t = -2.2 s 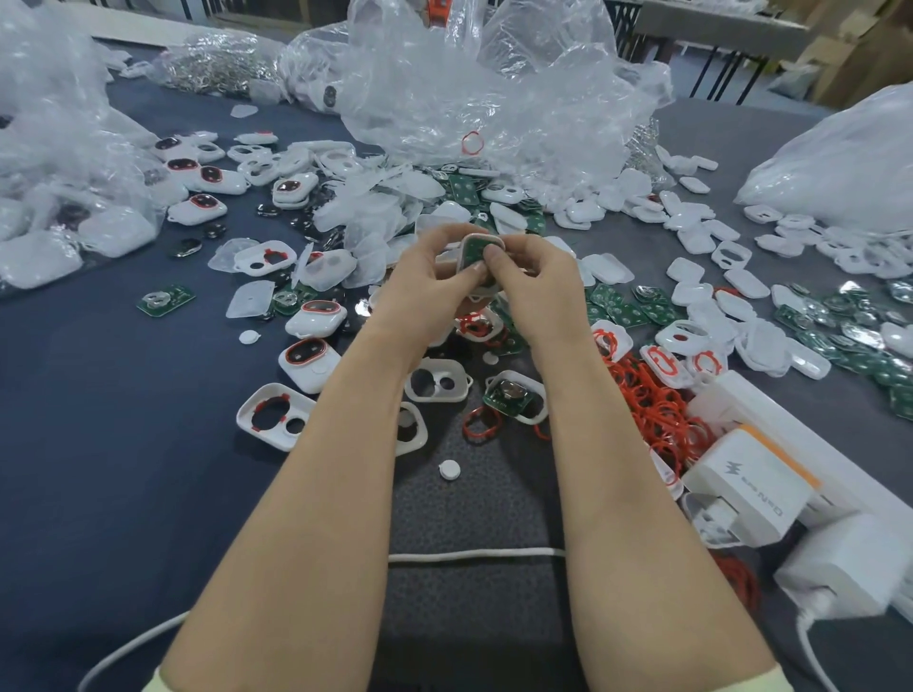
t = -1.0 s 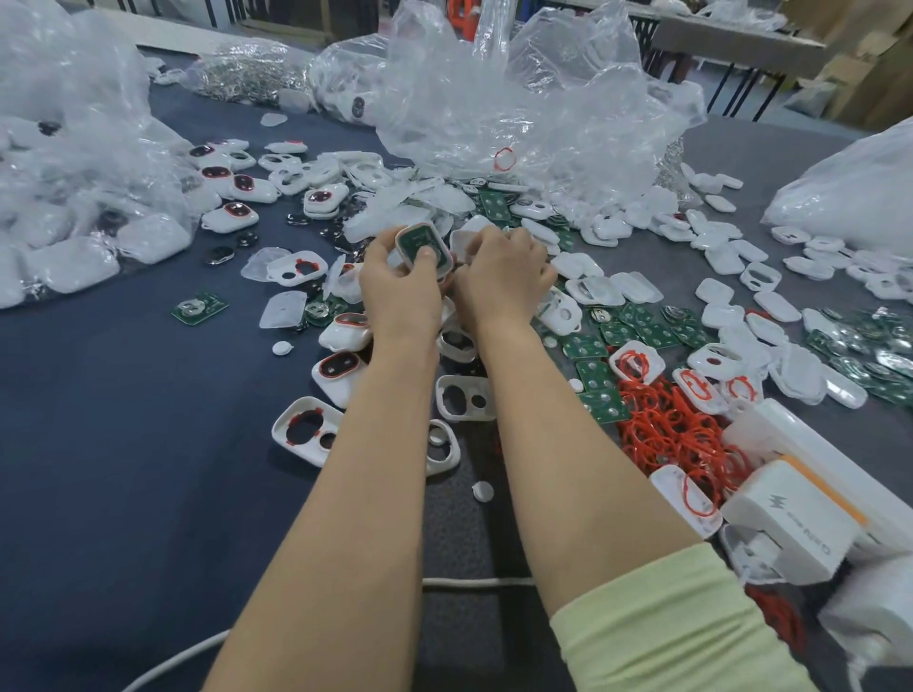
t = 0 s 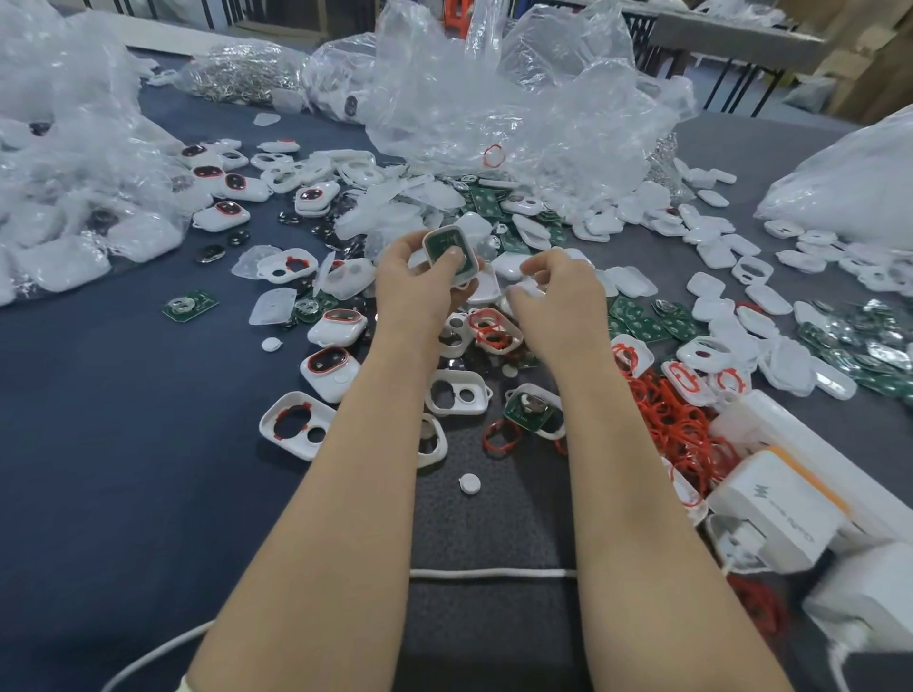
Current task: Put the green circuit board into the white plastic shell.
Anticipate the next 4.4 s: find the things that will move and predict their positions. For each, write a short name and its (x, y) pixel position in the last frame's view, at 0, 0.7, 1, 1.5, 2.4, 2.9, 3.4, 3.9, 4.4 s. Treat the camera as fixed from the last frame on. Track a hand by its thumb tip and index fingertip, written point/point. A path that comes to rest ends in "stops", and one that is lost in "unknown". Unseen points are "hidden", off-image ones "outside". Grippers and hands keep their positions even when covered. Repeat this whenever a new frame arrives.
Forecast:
white plastic shell with green circuit board: (451, 254) (443, 256) (438, 255) (437, 256) (477, 259) (459, 258) (457, 254) (459, 255) (449, 258)
white plastic back cover: hidden hidden hidden hidden (500, 277) (490, 267) (485, 259) (469, 255) (451, 257)
translucent white plastic plate: (529, 287) (531, 307) (523, 318) hidden hidden hidden hidden hidden hidden
left hand: (453, 250)/(440, 234) (447, 256)/(436, 237) (441, 255)/(429, 240) (438, 254)/(425, 243) (483, 264)/(477, 242) (459, 265)/(465, 248) (455, 257)/(462, 243) (439, 259)/(454, 237) (431, 242)/(444, 242)
right hand: (518, 282)/(524, 263) (506, 321)/(535, 288) (529, 333)/(532, 309) (503, 282)/(526, 282) (495, 255)/(496, 278) (482, 265)/(479, 253) (472, 264)/(494, 258) (460, 263)/(475, 238) (454, 250)/(449, 259)

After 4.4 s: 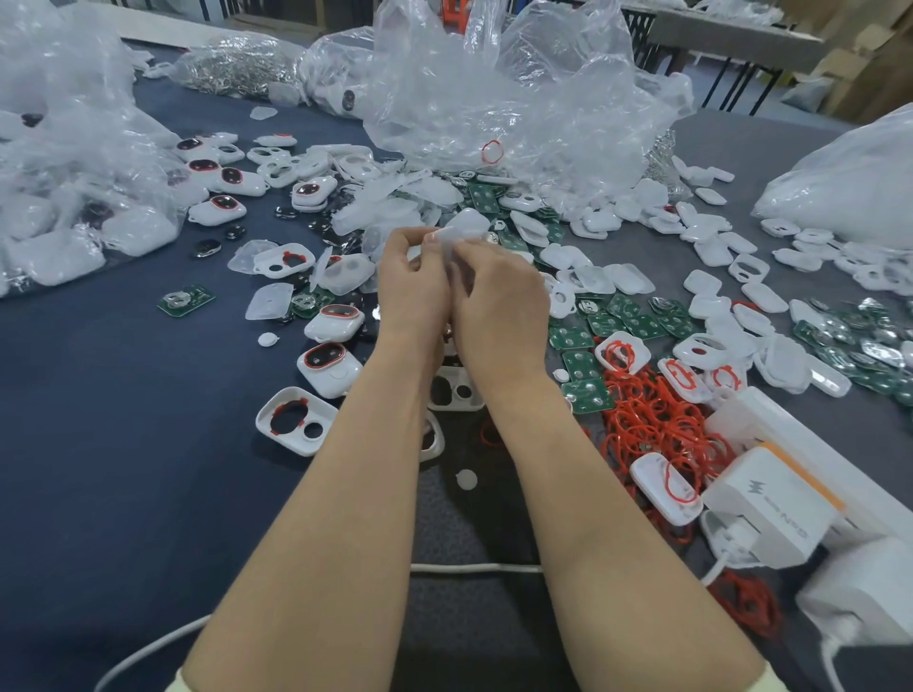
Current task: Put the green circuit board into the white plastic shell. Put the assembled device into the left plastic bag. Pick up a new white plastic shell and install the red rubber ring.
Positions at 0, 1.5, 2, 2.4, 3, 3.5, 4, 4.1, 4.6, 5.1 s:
white plastic shell with green circuit board: (447, 254) (501, 245) (477, 245) (482, 247) (489, 248) (501, 262) (379, 214) (294, 180) outside outside
white plastic back cover: (449, 253) (501, 243) hidden hidden hidden hidden hidden hidden hidden hidden
left hand: (429, 238)/(442, 238) (488, 242)/(489, 217) (466, 249)/(463, 239) (470, 251)/(472, 241) (462, 247)/(474, 242) (481, 254)/(499, 249) (380, 206)/(375, 202) (278, 175)/(268, 180) outside (206, 141)/(206, 128)
right hand: (452, 246)/(446, 255) (517, 240)/(517, 227) (509, 250)/(504, 221) (499, 248)/(502, 231) (489, 256)/(494, 244) (505, 252)/(502, 248) (389, 207)/(410, 224) (295, 180)/(316, 201) (178, 103)/(175, 97) (298, 185)/(295, 183)

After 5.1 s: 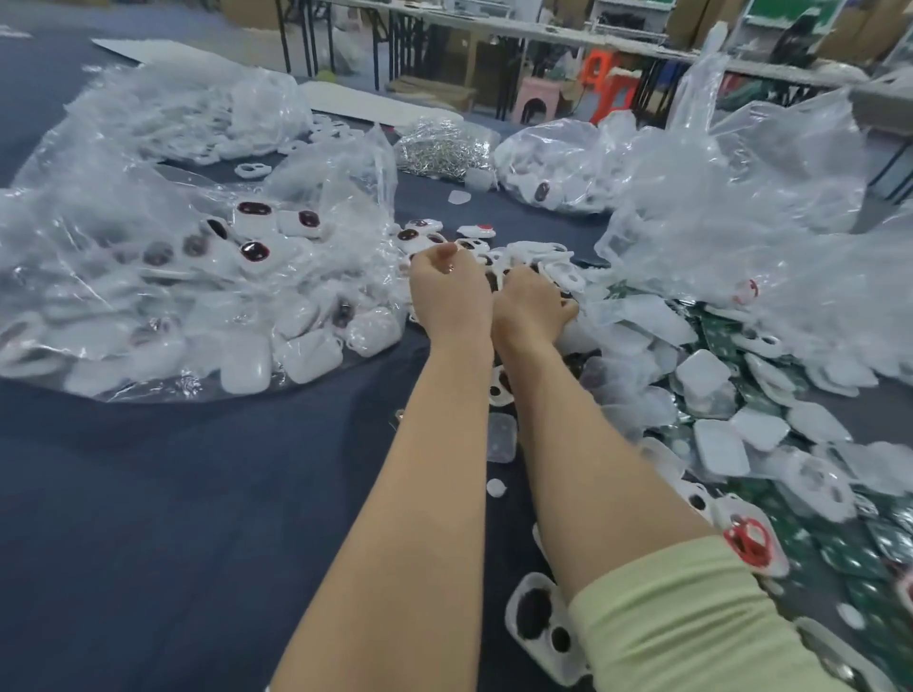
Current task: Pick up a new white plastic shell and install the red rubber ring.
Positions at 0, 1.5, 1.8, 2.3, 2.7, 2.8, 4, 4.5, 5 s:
white plastic shell piece with holes: hidden (756, 419) (762, 425) (751, 430) (754, 434) (755, 437) (768, 431) stops
red rubber ring: hidden (819, 443) (810, 431) (767, 441) (760, 445) (761, 445) (766, 445) stops
left hand: (459, 260)/(461, 247) (742, 418)/(741, 410) (744, 422)/(752, 417) (734, 423)/(731, 406) (732, 424)/(753, 429) (740, 422)/(758, 429) (750, 426)/(749, 417) (771, 435)/(775, 433) (763, 439)/(760, 427)
right hand: (513, 294)/(504, 286) (829, 447)/(829, 447) (815, 441)/(832, 411) (773, 450)/(768, 419) (766, 454)/(758, 436) (766, 451)/(758, 433) (792, 443)/(785, 448) (791, 438)/(786, 451) (784, 439)/(763, 442)

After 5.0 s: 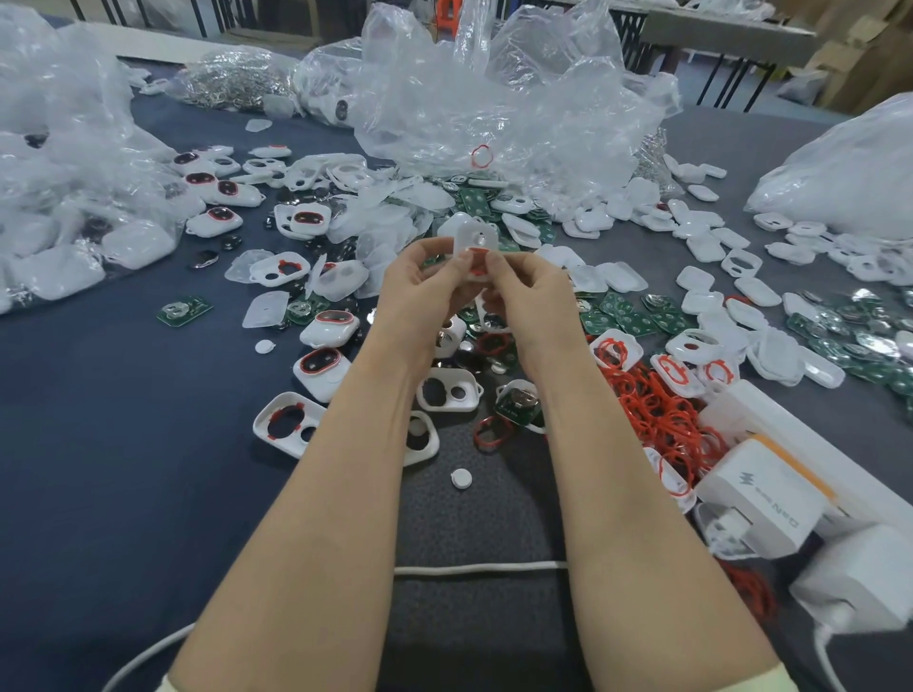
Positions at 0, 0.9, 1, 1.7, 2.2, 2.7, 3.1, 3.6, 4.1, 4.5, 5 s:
white plastic shell piece with holes: (476, 245) (481, 238) (490, 240) (487, 253) (478, 260) (469, 239) (487, 247) (475, 253) (462, 260) (474, 258) (478, 259)
red rubber ring: (479, 261) (485, 255) (492, 258) (490, 270) (488, 267) (483, 253) (502, 261) (489, 264) (473, 265) (483, 269) (486, 266)
left hand: (466, 252)/(464, 244) (468, 248)/(467, 245) (481, 251)/(481, 250) (476, 264)/(475, 267) (470, 240)/(465, 276) (468, 237)/(475, 250) (495, 256)/(492, 252) (478, 258)/(480, 258) (452, 252)/(467, 258) (467, 251)/(480, 252) (490, 271)/(486, 259)
right hand: (489, 252)/(480, 262) (485, 253)/(479, 282) (484, 259)/(476, 287) (493, 265)/(494, 298) (489, 261)/(499, 294) (491, 253)/(480, 285) (496, 260)/(495, 296) (483, 263)/(486, 295) (499, 252)/(496, 254) (503, 255)/(498, 256) (505, 256)/(501, 261)

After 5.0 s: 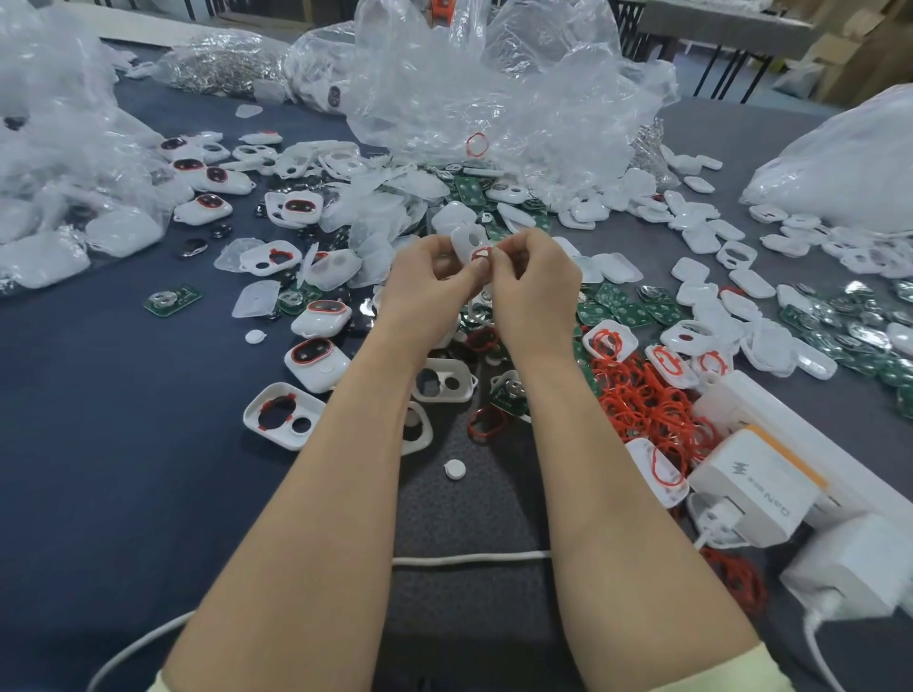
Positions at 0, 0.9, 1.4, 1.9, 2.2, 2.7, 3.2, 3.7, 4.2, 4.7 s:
left hand: (485, 261)/(480, 248) (473, 249)/(479, 253) (467, 250)/(475, 257) (470, 255)/(471, 259) (467, 249)/(471, 246) (464, 252)/(476, 250) (465, 246)/(470, 253) (485, 260)/(475, 263) (478, 257)/(486, 254) (468, 250)/(482, 245)
right hand: (500, 246)/(496, 251) (496, 262)/(496, 259) (503, 258)/(495, 259) (494, 255)/(487, 260) (485, 259)/(482, 254) (493, 249)/(492, 252) (498, 254)/(492, 254) (501, 253)/(492, 252) (502, 253)/(492, 249) (506, 248)/(496, 246)

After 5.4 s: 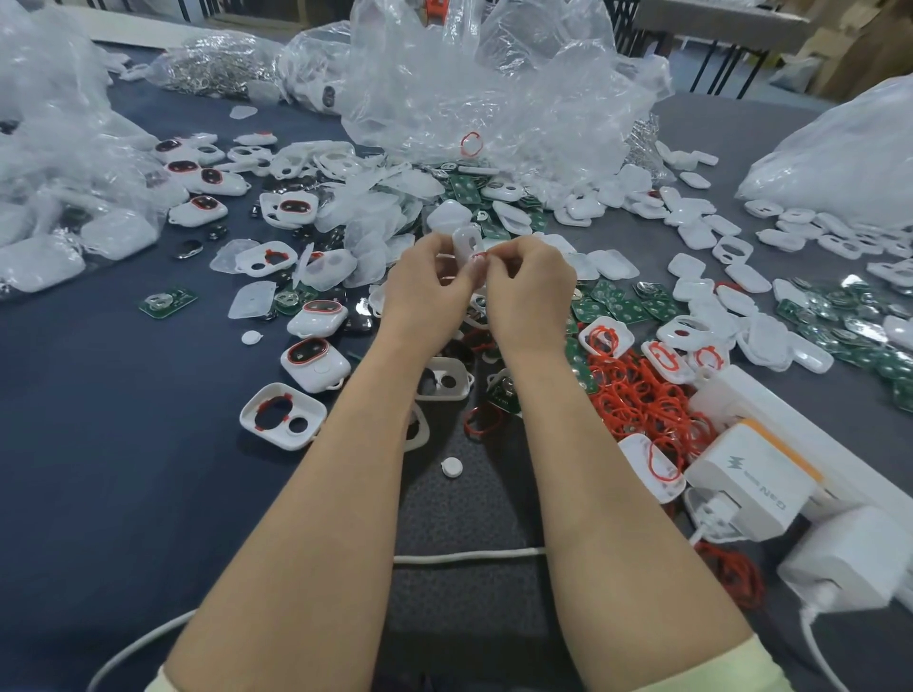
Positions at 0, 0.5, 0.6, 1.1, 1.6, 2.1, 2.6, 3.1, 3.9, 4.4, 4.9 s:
white plastic shell piece with holes: (468, 248) (463, 246) (462, 246) (456, 246) (477, 239) (456, 246) (453, 255) (456, 249) (404, 244) (460, 253) (463, 244)
red rubber ring: (478, 258) (470, 250) (469, 250) (467, 253) (478, 260) (471, 260) (468, 265) (460, 265) (447, 265) (487, 256) (481, 256)
left hand: (480, 258)/(475, 256) (459, 253)/(464, 245) (457, 251)/(463, 246) (461, 252)/(465, 247) (459, 239)/(462, 258) (455, 241)/(440, 275) (455, 242)/(456, 280) (449, 240)/(445, 270) (406, 238)/(407, 271) (451, 239)/(460, 257) (473, 253)/(454, 239)
right hand: (495, 253)/(484, 254) (481, 240)/(476, 247) (480, 239)/(466, 252) (485, 236)/(484, 250) (479, 256)/(489, 254) (469, 253)/(475, 251) (477, 256)/(477, 255) (474, 251)/(480, 262) (469, 241)/(471, 266) (494, 243)/(484, 240) (497, 241)/(486, 240)

